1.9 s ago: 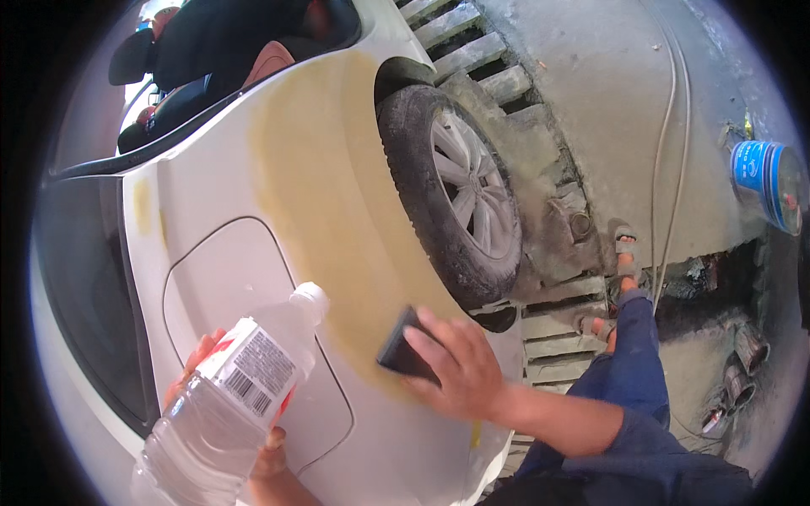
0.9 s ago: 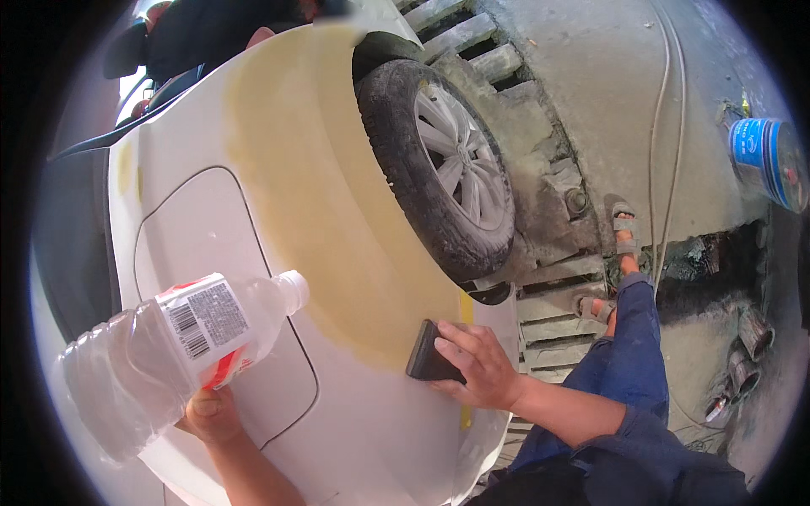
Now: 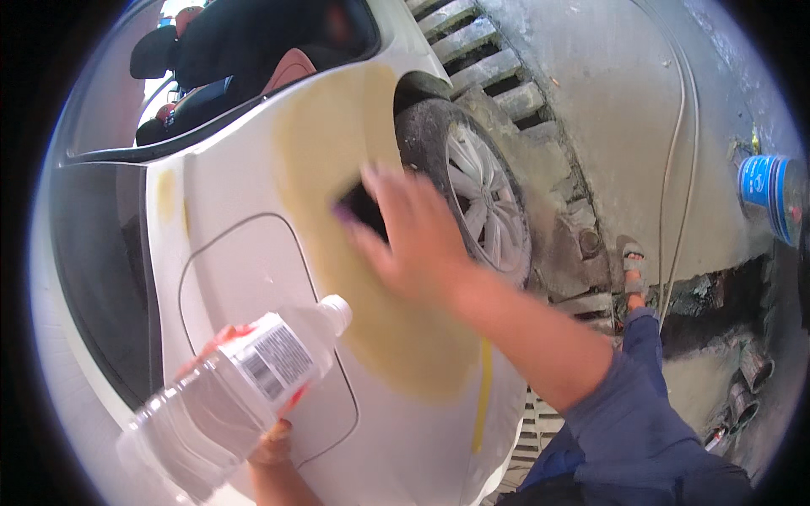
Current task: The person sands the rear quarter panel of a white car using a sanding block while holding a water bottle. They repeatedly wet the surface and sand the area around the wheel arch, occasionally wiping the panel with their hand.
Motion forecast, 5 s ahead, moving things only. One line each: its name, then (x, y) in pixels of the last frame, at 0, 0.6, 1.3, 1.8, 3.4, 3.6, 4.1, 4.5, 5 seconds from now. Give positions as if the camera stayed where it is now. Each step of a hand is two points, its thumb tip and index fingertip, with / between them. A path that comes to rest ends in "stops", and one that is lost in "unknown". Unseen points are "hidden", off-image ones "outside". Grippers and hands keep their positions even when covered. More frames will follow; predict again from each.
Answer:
clear plastic water bottle: (232, 401) (248, 392) (291, 431) (253, 405) (147, 237) (148, 235) (150, 241) (149, 236) (152, 257)
black sanding block with purple sandpaper: (370, 213) (363, 226) (373, 264) (364, 248) (329, 178) (325, 208) (309, 150) (325, 172) (348, 118)
left hand: (285, 422)/(208, 336) (268, 469)/(183, 372) (212, 412)/(252, 390) (261, 421)/(193, 398) (159, 263)/(138, 222) (158, 262)/(139, 219) (152, 287)/(136, 229) (141, 290)/(133, 226) (141, 266)/(148, 238)
right hand: (361, 239)/(370, 173) (356, 251)/(363, 187) (367, 294)/(368, 227) (359, 281)/(363, 215) (321, 179)/(336, 117) (325, 234)/(322, 160) (308, 185)/(310, 111) (321, 196)/(331, 128) (338, 131)/(361, 92)

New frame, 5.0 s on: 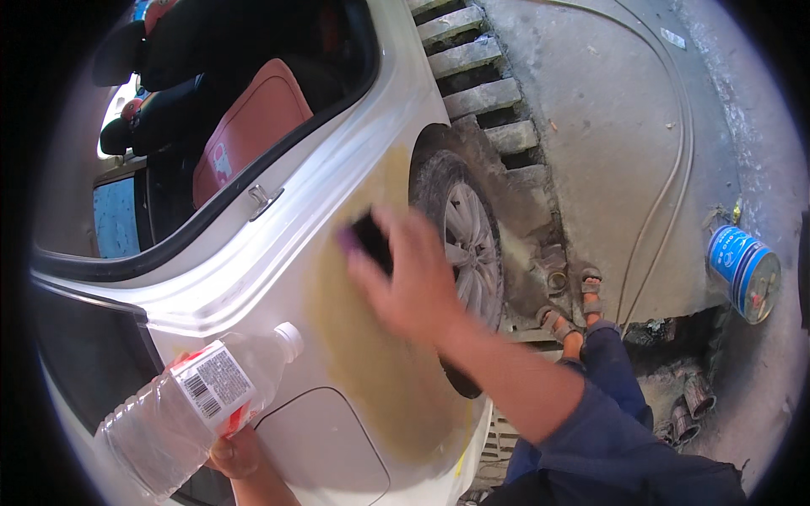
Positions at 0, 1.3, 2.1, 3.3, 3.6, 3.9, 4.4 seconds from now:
clear plastic water bottle: (196, 407) (202, 408) (202, 410) (319, 481) (433, 474) (430, 467) (446, 454)
black sanding block with purple sandpaper: (372, 243) (354, 298) (384, 358) (511, 404) (486, 443) (478, 442) (488, 417)
left hand: (204, 437)/(170, 370) (211, 444)/(175, 373) (205, 444)/(164, 379) (331, 450)/(283, 458) (412, 467)/(436, 477) (415, 460)/(444, 471) (353, 390)/(325, 343)
right hand: (362, 260)/(386, 206) (348, 316)/(359, 256) (380, 371)/(389, 317) (543, 375)/(467, 367) (505, 413)/(439, 423) (496, 409)/(438, 426) (502, 390)/(431, 401)

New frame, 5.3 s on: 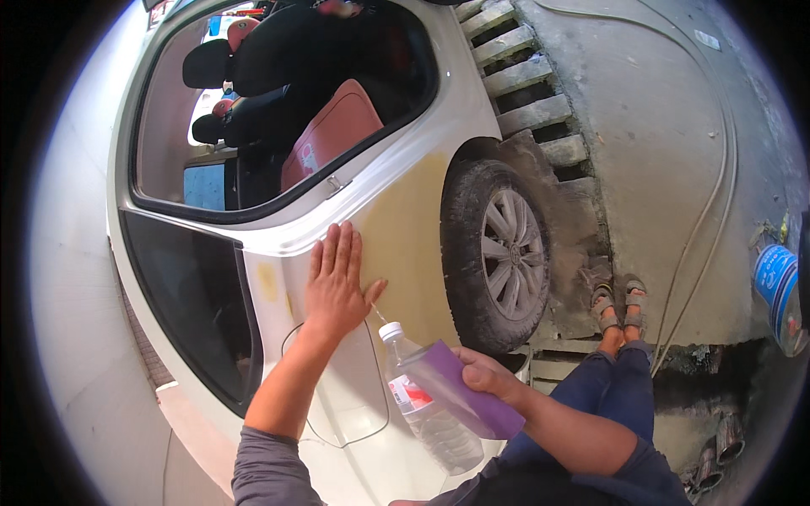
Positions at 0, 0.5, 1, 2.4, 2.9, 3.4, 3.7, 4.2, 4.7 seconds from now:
clear plastic water bottle: (428, 405) (419, 409) (425, 405) (453, 427) (457, 438) (451, 459) (456, 462) (460, 460) (462, 470)
black sanding block with purple sandpaper: (462, 391) (456, 393) (464, 388) (481, 419) (487, 430) (481, 458) (481, 460) (485, 457) (485, 466)
left hand: (390, 289)/(363, 238) (410, 300)/(386, 251) (418, 298)/(398, 252) (425, 266)/(413, 222) (437, 381)/(434, 345) (436, 335)/(425, 290) (442, 369)/(431, 326) (438, 350)/(425, 306) (441, 410)/(450, 381)
right hand: (464, 369)/(426, 364) (462, 369)/(422, 365) (468, 363)/(425, 363) (480, 402)/(449, 395) (488, 413)/(459, 409) (483, 451)/(452, 433) (482, 453)/(455, 435) (482, 448)/(454, 433) (483, 459)/(459, 444)

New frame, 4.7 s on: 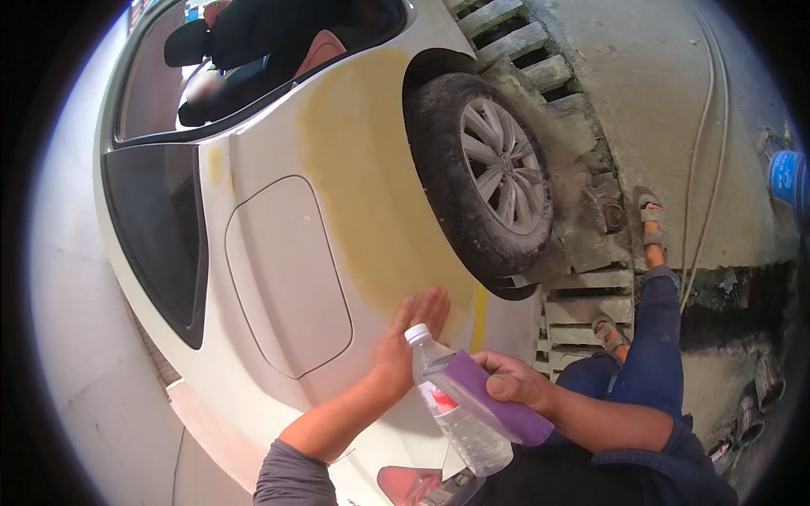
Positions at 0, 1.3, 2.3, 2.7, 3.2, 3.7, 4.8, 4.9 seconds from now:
clear plastic water bottle: (456, 406) (489, 413) (485, 400) (487, 363) (423, 244) (200, 155) (210, 117) (212, 115)
black sanding block with purple sandpaper: (490, 398) (519, 399) (523, 387) (531, 346) (467, 188) (471, 115) (406, 116) (403, 101)
left hand: (434, 343)/(439, 298) (453, 360)/(466, 327) (457, 344)/(466, 307) (461, 387)/(472, 368) (416, 237)/(398, 199) (237, 151)/(223, 133) (230, 118)/(214, 106) (228, 119)/(214, 104)
right hand: (483, 382)/(452, 370) (517, 382)/(490, 375) (531, 366)/(497, 359) (535, 316)/(496, 316) (457, 134)/(428, 183) (449, 95)/(464, 96) (408, 140)/(405, 97) (404, 127)/(401, 84)

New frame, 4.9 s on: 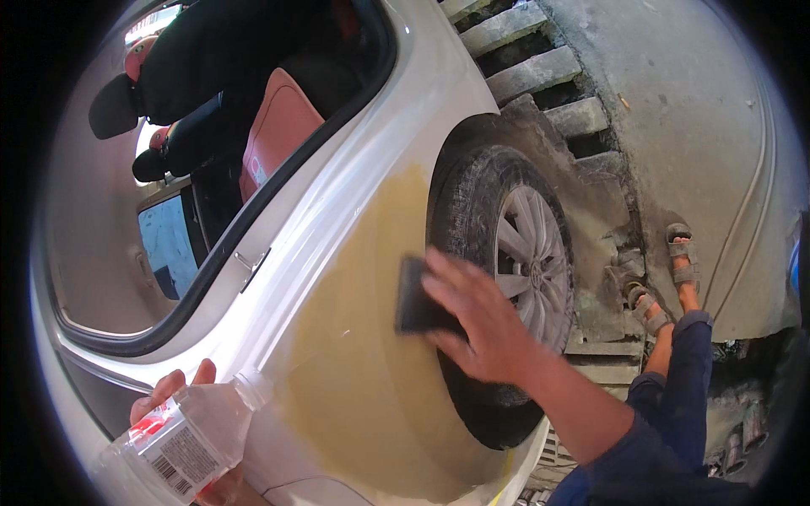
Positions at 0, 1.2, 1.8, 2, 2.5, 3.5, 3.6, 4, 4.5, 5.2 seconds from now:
clear plastic water bottle: (172, 460) (184, 468) (189, 463) (189, 461) (192, 464) (195, 456) (196, 460) (205, 457) stops
black sanding block with purple sandpaper: (428, 299) (415, 226) (428, 290) (411, 214) (426, 285) (427, 175) (420, 235) (426, 252) (418, 232) (419, 213)
left hand: (207, 486)/(144, 387) (216, 491)/(146, 396) (222, 484)/(150, 402) (210, 479)/(144, 396) (232, 491)/(151, 399) (241, 495)/(155, 397) (241, 495)/(158, 398) (251, 493)/(159, 404) (247, 495)/(160, 404) (235, 489)/(158, 408)
right hand: (431, 333)/(425, 278) (423, 281)/(419, 221) (432, 323)/(426, 266) (420, 272)/(414, 214) (428, 313)/(428, 255) (417, 209)/(437, 162) (418, 262)/(434, 208) (429, 282)/(431, 224) (422, 272)/(415, 210) (420, 269)/(419, 203)

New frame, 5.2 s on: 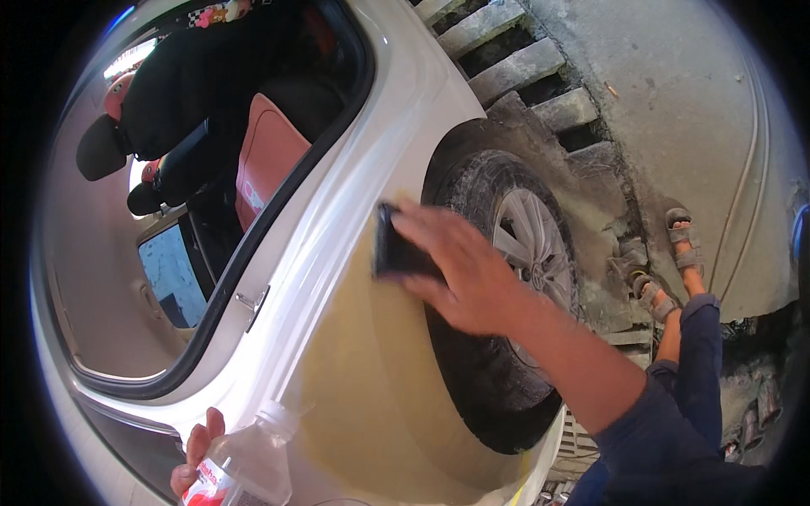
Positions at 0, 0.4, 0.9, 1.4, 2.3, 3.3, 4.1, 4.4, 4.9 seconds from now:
black sanding block with purple sandpaper: (405, 243) (406, 216) (414, 240) (412, 276) (404, 202) (415, 251) (420, 230) (426, 290) (415, 215)
left hand: outside/(185, 450) outside/(174, 446) outside/(187, 458) (277, 502)/(186, 457) outside/(192, 465) outside/(177, 456) outside/(179, 459) (242, 493)/(174, 450) (263, 499)/(179, 447)
right hand: (413, 296)/(403, 235) (408, 267)/(410, 209) (414, 267)/(420, 213) (410, 287)/(414, 233) (401, 232)/(413, 182) (416, 269)/(419, 211) (420, 267)/(418, 209) (423, 309)/(418, 256) (418, 264)/(417, 208)

